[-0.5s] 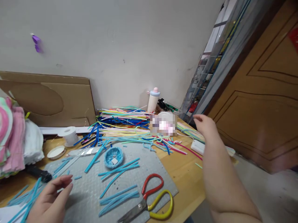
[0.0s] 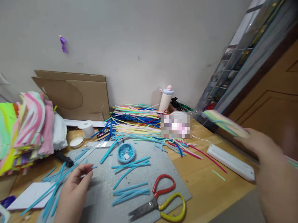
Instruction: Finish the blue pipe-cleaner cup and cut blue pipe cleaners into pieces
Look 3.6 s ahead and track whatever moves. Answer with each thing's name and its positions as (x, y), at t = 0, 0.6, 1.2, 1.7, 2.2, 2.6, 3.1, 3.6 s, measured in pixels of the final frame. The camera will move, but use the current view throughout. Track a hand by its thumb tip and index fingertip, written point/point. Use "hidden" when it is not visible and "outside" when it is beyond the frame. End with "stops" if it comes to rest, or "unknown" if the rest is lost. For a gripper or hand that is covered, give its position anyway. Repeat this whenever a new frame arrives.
bundle of pastel pipe cleaners: (241, 133) (151, 167) (140, 176) (141, 186) (131, 190) (132, 187) (133, 178) (134, 174)
left hand: (93, 170)/(91, 166) (114, 170)/(116, 167) (128, 182)/(134, 168) (109, 168)/(110, 157) (90, 159)/(87, 166) (86, 158)/(88, 157) (101, 164)/(101, 162) (115, 181)/(119, 177)
right hand: (233, 134)/(238, 130) (145, 153)/(141, 162) (140, 183)/(125, 166) (137, 202)/(127, 166) (139, 214)/(124, 177) (141, 200)/(124, 175) (136, 202)/(127, 166) (136, 189)/(129, 161)

